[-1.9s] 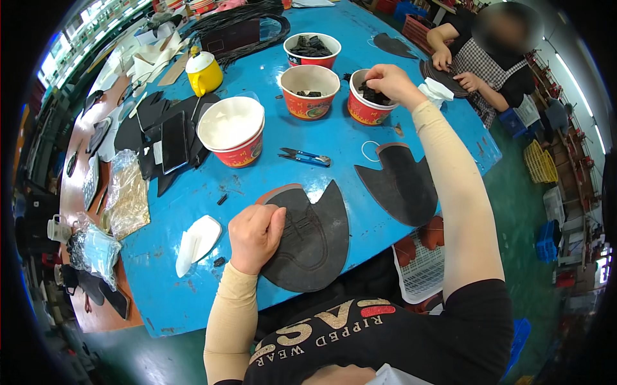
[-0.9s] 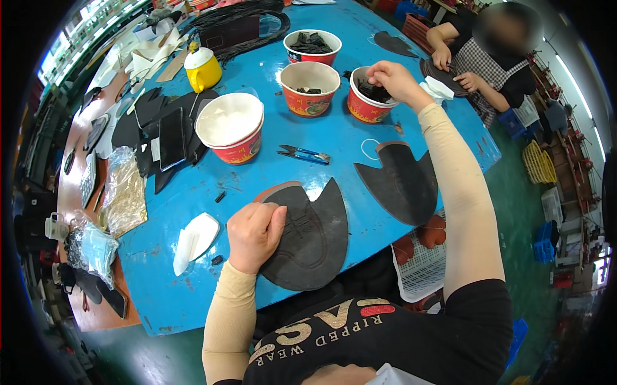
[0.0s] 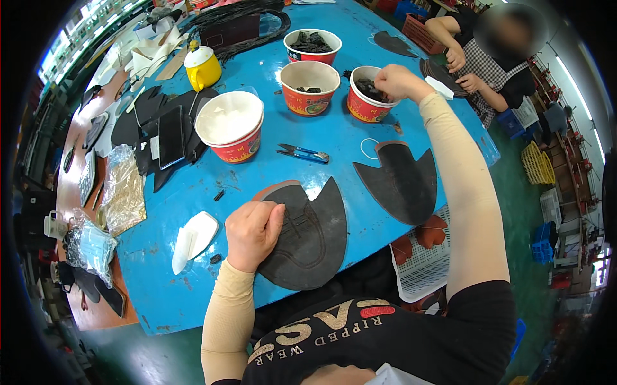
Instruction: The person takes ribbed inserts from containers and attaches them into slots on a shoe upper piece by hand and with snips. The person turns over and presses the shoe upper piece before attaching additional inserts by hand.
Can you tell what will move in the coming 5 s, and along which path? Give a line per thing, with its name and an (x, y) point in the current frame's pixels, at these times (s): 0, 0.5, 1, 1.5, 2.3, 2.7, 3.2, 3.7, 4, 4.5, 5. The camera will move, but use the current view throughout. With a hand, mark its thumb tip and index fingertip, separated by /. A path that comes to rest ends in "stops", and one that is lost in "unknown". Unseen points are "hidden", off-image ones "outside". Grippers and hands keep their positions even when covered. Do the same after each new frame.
clump of black ribbed inserts: (372, 88) (379, 77) (297, 202) (290, 196) (292, 202) hidden hidden hidden hidden hidden hidden
left hand: (282, 207)/(274, 213) (282, 206)/(277, 213) (283, 203)/(285, 182) (274, 201)/(281, 179) (288, 212)/(277, 181) (287, 213)/(279, 191) (265, 215)/(270, 208) stops
right hand: (376, 87)/(379, 91) (384, 73)/(377, 76) (300, 188)/(294, 201) (302, 191)/(290, 189) (295, 195)/(290, 181) (340, 136)/(335, 120) (338, 76)/(335, 72) (304, 105)/(302, 97) (313, 46)/(315, 43) (313, 45)/(307, 47) (311, 50)/(310, 49)

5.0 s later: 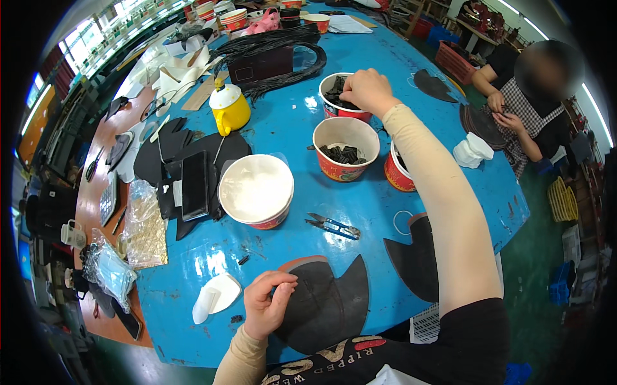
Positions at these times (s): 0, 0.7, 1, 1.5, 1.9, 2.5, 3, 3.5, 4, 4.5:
clump of black ribbed inserts: hidden (349, 85) (349, 85) (339, 152) (347, 153) hidden hidden hidden hidden hidden
clump of black ribbed inserts: hidden hidden hidden hidden hidden (364, 92) (359, 83) (351, 87) (292, 269) (298, 284)
left hand: (287, 283)/(293, 278) (291, 284)/(294, 279) (291, 285)/(295, 280) (287, 284)/(292, 281) (287, 282)/(293, 279) (289, 283)/(294, 279) (293, 283)/(296, 279) (294, 281)/(297, 276) (293, 285)/(295, 246) (293, 293)/(304, 254)
right hand: (348, 95)/(347, 92) (352, 84)/(352, 87) (352, 81)/(352, 85) (339, 151)/(338, 140) (348, 131)/(340, 133) (372, 93)/(372, 89) (367, 76)/(361, 80) (363, 79)/(356, 79) (307, 268)/(299, 258) (317, 290)/(312, 273)

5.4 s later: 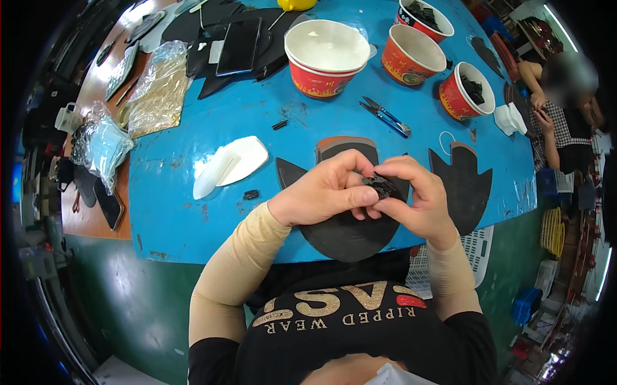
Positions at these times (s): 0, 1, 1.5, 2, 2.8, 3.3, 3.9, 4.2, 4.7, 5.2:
small stack of black ribbed inserts: hidden hidden hidden hidden hidden hidden hidden hidden (466, 81) (486, 89)
left hand: (369, 197)/(377, 176) (290, 115)/(314, 124) (307, 127)/(327, 135) (308, 130)/(325, 135) (305, 131)/(323, 135) (308, 134)/(322, 138) (310, 132)/(323, 136) (311, 131)/(324, 135) (313, 133)/(327, 136) (315, 134)/(329, 137)
right hand: (376, 205)/(378, 169) (477, 71)/(478, 67) (467, 88)/(462, 69) (477, 69)/(477, 67) (469, 78)/(466, 75) (462, 82)/(456, 79) (463, 84)/(453, 79) (463, 88)/(455, 80) (471, 78)/(464, 74) (492, 84)/(484, 79)

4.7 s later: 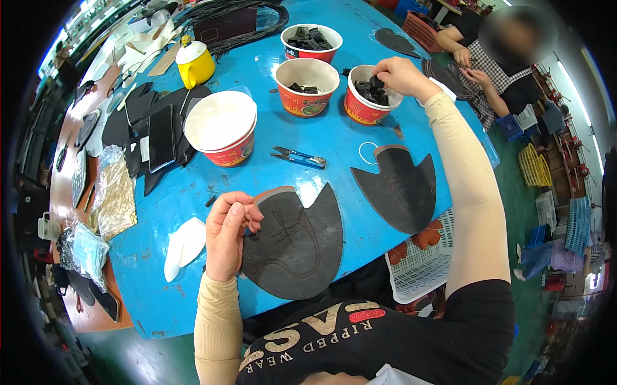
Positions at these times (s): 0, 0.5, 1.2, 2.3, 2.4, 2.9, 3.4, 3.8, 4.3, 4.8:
small stack of black ribbed inserts: (377, 81) (398, 79) (300, 251) (302, 288) (301, 288) hidden hidden hidden hidden (306, 284)
thin black insert strip: hidden hidden hidden hidden hidden (312, 239) (301, 238) stops
left hand: (235, 203)/(249, 199) (237, 203)/(251, 199) (294, 260)/(288, 235) (300, 295)/(297, 284) (299, 293)/(296, 284) (298, 288)/(298, 281) (302, 279)/(304, 269) (305, 265)/(306, 253) (304, 263)/(306, 251) (307, 292)/(301, 280)
right hand: (380, 76)/(374, 74) (401, 72)/(393, 71) (305, 248)/(294, 243) (308, 289)/(309, 279) (307, 289)/(309, 279) (323, 233)/(330, 227) (313, 232)/(316, 224) (316, 226)/(314, 223) (328, 239)/(309, 230) (316, 288)/(318, 278)

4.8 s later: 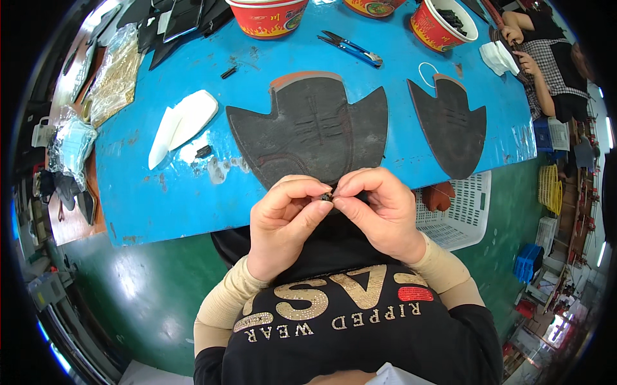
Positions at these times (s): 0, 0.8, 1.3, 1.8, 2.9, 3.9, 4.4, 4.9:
small stack of black ribbed inserts: (325, 197) (297, 200) hidden hidden hidden hidden hidden hidden
thin black insert strip: hidden (316, 198) (315, 144) (316, 142) (314, 146) (316, 144) (314, 144) hidden
left hand: (324, 208)/(321, 190) (301, 200)/(299, 188) (303, 192)/(309, 176) (303, 184)/(310, 167) (296, 183)/(301, 175) (305, 184)/(306, 176) (298, 186)/(306, 173) (301, 188)/(306, 173)
right hand: (336, 205)/(342, 193) (328, 196)/(343, 179) (334, 146)/(330, 140) (340, 147)/(334, 136) (327, 151)/(328, 141) (326, 147)/(326, 138) (363, 142)/(356, 123) (340, 159)/(323, 142)

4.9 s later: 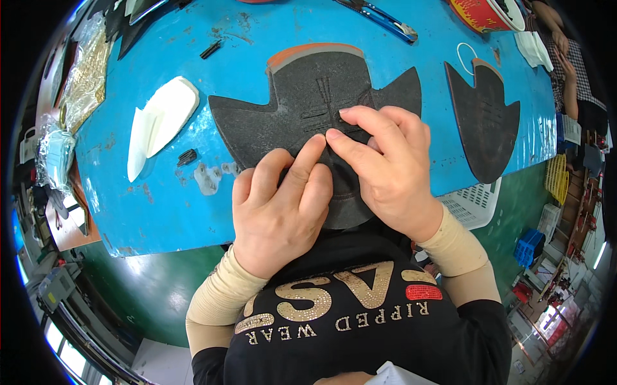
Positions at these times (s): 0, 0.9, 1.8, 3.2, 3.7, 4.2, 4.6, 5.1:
blue thread snips: (381, 16) (398, 5) (365, 163) (365, 159) (362, 160) (411, 118) (345, 121) (394, 111)
left hand: (310, 187)/(315, 172) (322, 178)/(325, 161) (321, 179)/(326, 169) (331, 181)/(331, 170) (331, 180)/(330, 171) (328, 184)/(330, 168) (317, 185)/(326, 165) (312, 187)/(318, 174)
right hand: (357, 153)/(338, 135) (400, 29)/(397, 14) (360, 165)/(361, 179) (361, 148)/(365, 174) (357, 151)/(366, 175) (384, 133)/(397, 108) (335, 128)/(350, 106) (375, 118)/(390, 99)

